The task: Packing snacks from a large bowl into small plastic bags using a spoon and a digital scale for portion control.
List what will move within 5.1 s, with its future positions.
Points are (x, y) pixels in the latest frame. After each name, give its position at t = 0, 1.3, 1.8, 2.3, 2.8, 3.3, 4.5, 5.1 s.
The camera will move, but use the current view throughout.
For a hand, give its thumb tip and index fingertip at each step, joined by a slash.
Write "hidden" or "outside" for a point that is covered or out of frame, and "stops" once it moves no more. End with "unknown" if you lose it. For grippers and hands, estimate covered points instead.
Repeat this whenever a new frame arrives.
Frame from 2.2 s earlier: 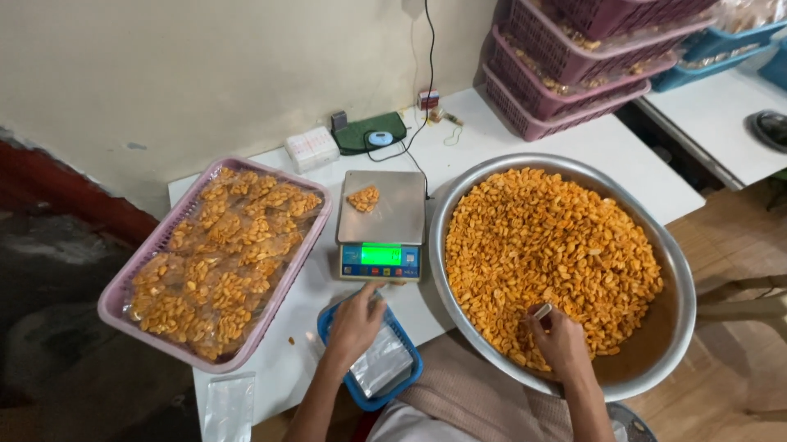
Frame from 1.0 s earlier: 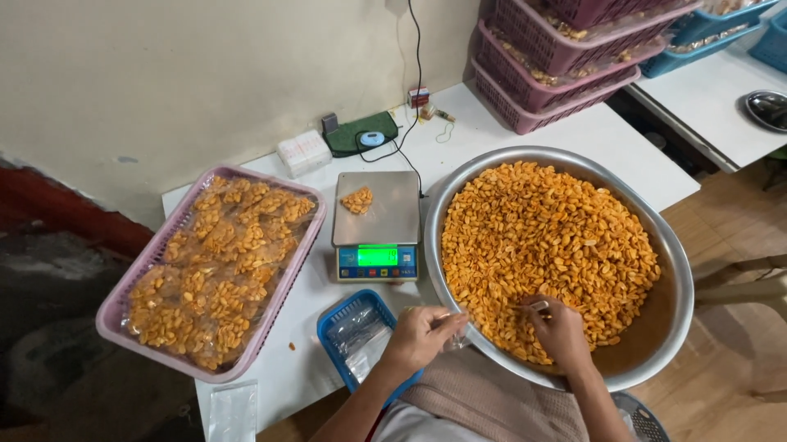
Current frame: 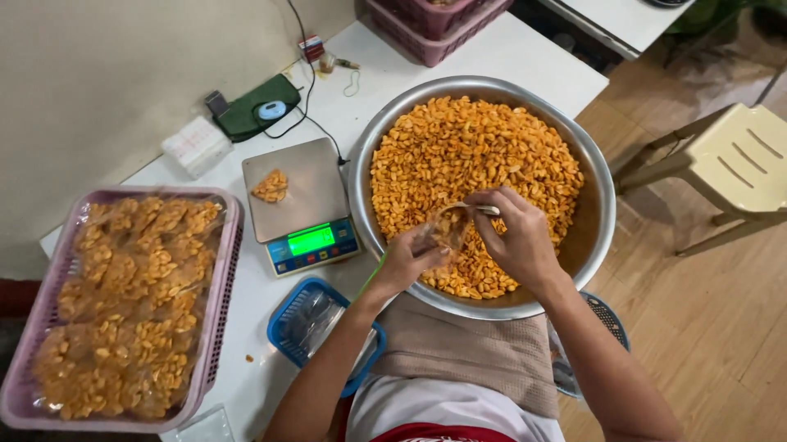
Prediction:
white plastic soup spoon: (471, 211) (489, 240) (501, 231) (459, 238) (477, 229) (489, 230) (453, 269) (520, 241)
small clear snack bag: (271, 187) (265, 189) (93, 286) (63, 375) (68, 371) stops
small clear snack bag: (444, 233) (317, 181) stops
left hand: (455, 252)/(447, 231) (305, 204)/(307, 185) (84, 300)/(86, 288) (115, 354)/(95, 353) (317, 315)/(315, 303) (339, 324)/(331, 312) (337, 331)/(332, 316) (332, 328)/(328, 314)
right hand: (474, 210)/(467, 203) (498, 231)/(497, 226) (505, 226)/(505, 222) (464, 233)/(464, 230) (480, 229)/(479, 224) (490, 227)/(488, 221) (451, 265)/(446, 266) (532, 234)/(534, 231)

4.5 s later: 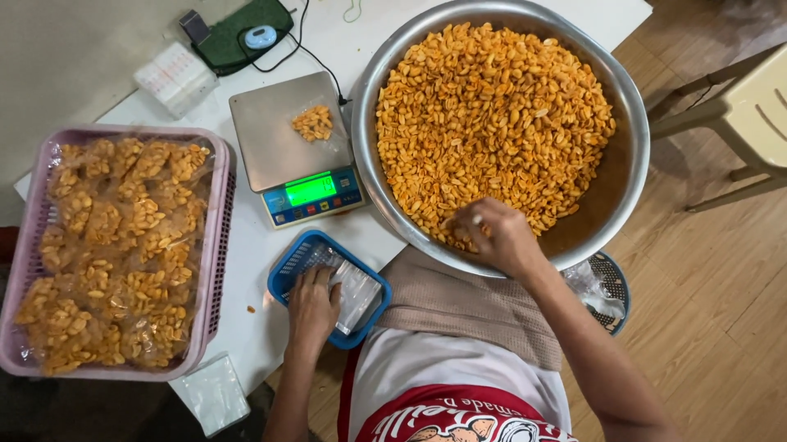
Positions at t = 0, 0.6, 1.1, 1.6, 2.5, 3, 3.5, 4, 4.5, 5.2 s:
white plastic soup spoon: (465, 225) (541, 195) outside outside (524, 196) (518, 162) (518, 161) (534, 191) (527, 206) (524, 208)
small clear snack bag: hidden hidden (314, 263) (299, 263) (375, 226) (432, 201) (469, 208) (284, 121) (275, 126) (263, 132)
left hand: (339, 285)/(333, 270) (334, 282)/(329, 267) (319, 278)/(312, 273) (265, 249)/(283, 258) (385, 220)/(388, 211) (440, 212)/(434, 196) (472, 226)/(476, 193) (305, 117)/(302, 114) (273, 117)/(273, 113) (336, 256)/(325, 251)
right hand: (463, 220)/(458, 221) (556, 188)/(558, 184) outside outside (519, 203)/(519, 205) (524, 157)/(526, 151) (536, 154)/(537, 145) (548, 181)/(549, 183) (540, 199)/(548, 202) (534, 201)/(533, 198)

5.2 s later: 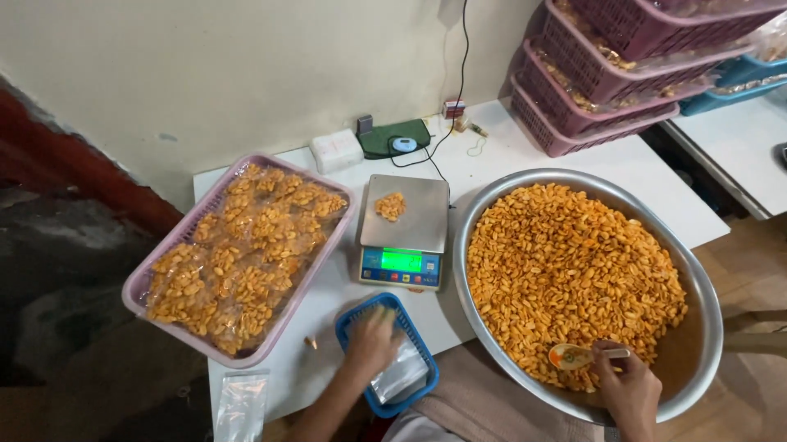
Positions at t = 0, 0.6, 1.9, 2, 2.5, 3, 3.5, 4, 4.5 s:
white plastic soup spoon: (585, 355) (583, 370) (571, 339) (565, 338) (593, 315) (595, 303) (619, 329) (587, 359) (581, 356)
small clear snack bag: (390, 206) (390, 206) (390, 206) (390, 206) (390, 206) (390, 206) (390, 206) (391, 208) (510, 321)
small clear snack bag: hidden hidden (404, 325) (417, 316) (501, 306) (539, 323) (489, 249) (421, 209) (421, 209)
left hand: (399, 330)/(391, 322) (392, 334)/(383, 345) (410, 331)/(408, 323) (424, 322)/(423, 316) (509, 312)/(504, 306) (546, 338)/(552, 313) (495, 252)/(498, 253) (390, 224)/(390, 222) (504, 328)/(504, 288)
right hand: (597, 351)/(595, 349) (596, 357)/(603, 373) (564, 339)/(572, 353) (559, 339)/(565, 354) (594, 310)/(601, 307) (607, 300)/(608, 294) (640, 325)/(638, 323) (594, 357)/(594, 350) (593, 353)/(593, 346)

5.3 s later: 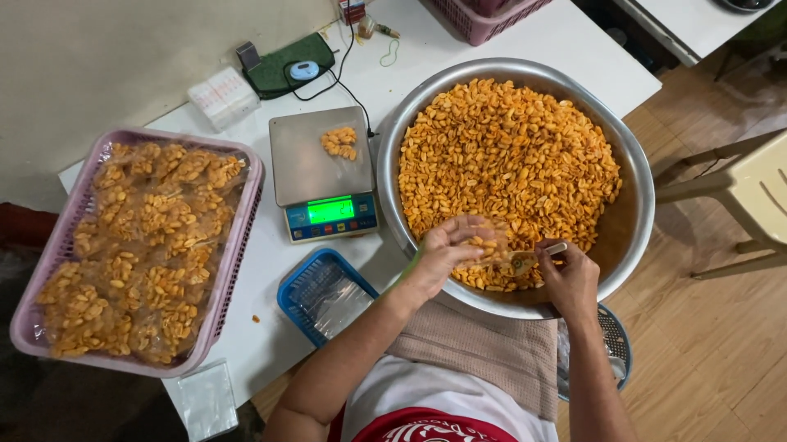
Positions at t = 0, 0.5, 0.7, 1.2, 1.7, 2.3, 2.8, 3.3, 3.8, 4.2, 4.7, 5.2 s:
white plastic soup spoon: (536, 255) (530, 257) (533, 257) (540, 254) (581, 217) (503, 244) (524, 208) (503, 209) (508, 211) (520, 207) (534, 228) (513, 246)
small clear snack bag: (484, 246) (469, 251) (464, 266) (65, 307) hidden hidden hidden hidden hidden hidden hidden hidden
small clear snack bag: (339, 142) (339, 142) (339, 142) (339, 142) (339, 142) (339, 142) (339, 142) (339, 142) (339, 142) (339, 142) (339, 142) (362, 157)
small clear snack bag: hidden hidden hidden hidden hidden (322, 275) (449, 248) (475, 234) (479, 240) (478, 244) (300, 131) (298, 132)
left hand: (487, 252)/(485, 218) (468, 220)/(474, 229) (449, 228)/(453, 236) (95, 257)/(81, 248) (94, 265)/(47, 268) (323, 286)/(326, 288) (459, 255)/(456, 242) (477, 256)/(477, 225) (479, 260)/(476, 237) (480, 254)/(479, 237) (312, 127)/(313, 125) (346, 145)/(351, 142)
right hand: (540, 250)/(539, 243) (540, 251)/(540, 244) (540, 250)/(543, 245) (546, 245)/(555, 247) (588, 213)/(587, 220) (502, 241)/(499, 239) (529, 201)/(534, 198) (515, 207)/(511, 204) (521, 200)/(522, 195) (530, 200)/(531, 195) (546, 226)/(547, 221) (522, 240)/(521, 237)

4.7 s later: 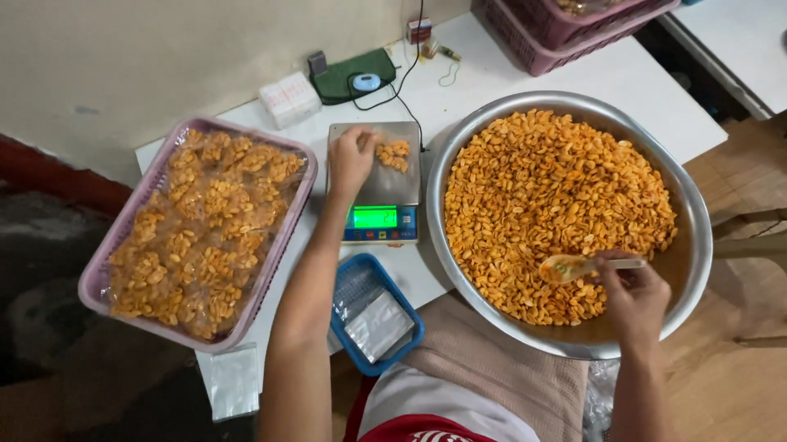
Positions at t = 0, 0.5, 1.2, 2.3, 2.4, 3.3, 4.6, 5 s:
white plastic soup spoon: (587, 265) (561, 280) (560, 276) (573, 274) (573, 272) (558, 282) (553, 283) (590, 252)
small clear snack bag: (393, 155) (417, 173) (526, 256) (534, 269) (535, 280) hidden hidden hidden
small clear snack bag: hidden hidden hidden hidden hidden hidden (400, 281) (508, 271)
left hand: (377, 139)/(377, 138) (407, 160)/(411, 157) (519, 254)/(531, 237) (526, 257)/(530, 259) (528, 265)/(529, 271) (467, 234)/(478, 242) (406, 288)/(407, 272) (519, 279)/(521, 268)
right hand: (600, 265)/(601, 260) (570, 276)/(570, 273) (568, 274)/(568, 267) (569, 274)/(567, 267) (569, 273)/(567, 267) (569, 270)/(570, 270) (551, 278)/(552, 275) (597, 245)/(603, 239)

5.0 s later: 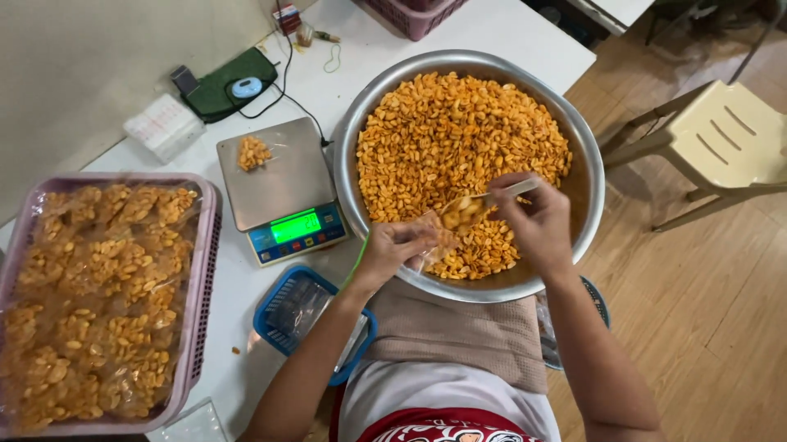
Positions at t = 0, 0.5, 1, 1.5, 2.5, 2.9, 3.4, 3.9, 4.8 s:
white plastic soup spoon: (484, 200) (500, 185) (489, 224) (480, 233) (510, 233) (508, 228) (506, 231) (503, 247) (495, 243)
small clear snack bag: (255, 152) (255, 152) (255, 152) (248, 150) (466, 252) (449, 248) (469, 253) (329, 186) hidden
small clear snack bag: (425, 238) (447, 230) (290, 166) stops
left hand: (434, 244)/(434, 233) (449, 232)/(451, 221) (295, 186)/(293, 173) (247, 150)/(248, 147) (462, 227)/(461, 220) (441, 227)/(452, 234) (467, 229)/(473, 240) (309, 198)/(324, 196) (313, 294)/(308, 288)
right hand: (488, 192)/(492, 184) (511, 172)/(515, 168) (493, 215)/(493, 210) (486, 223)/(484, 218) (501, 236)/(502, 235) (506, 233)/(508, 235) (501, 236)/(504, 234) (508, 231)/(512, 245) (500, 233)/(511, 242)

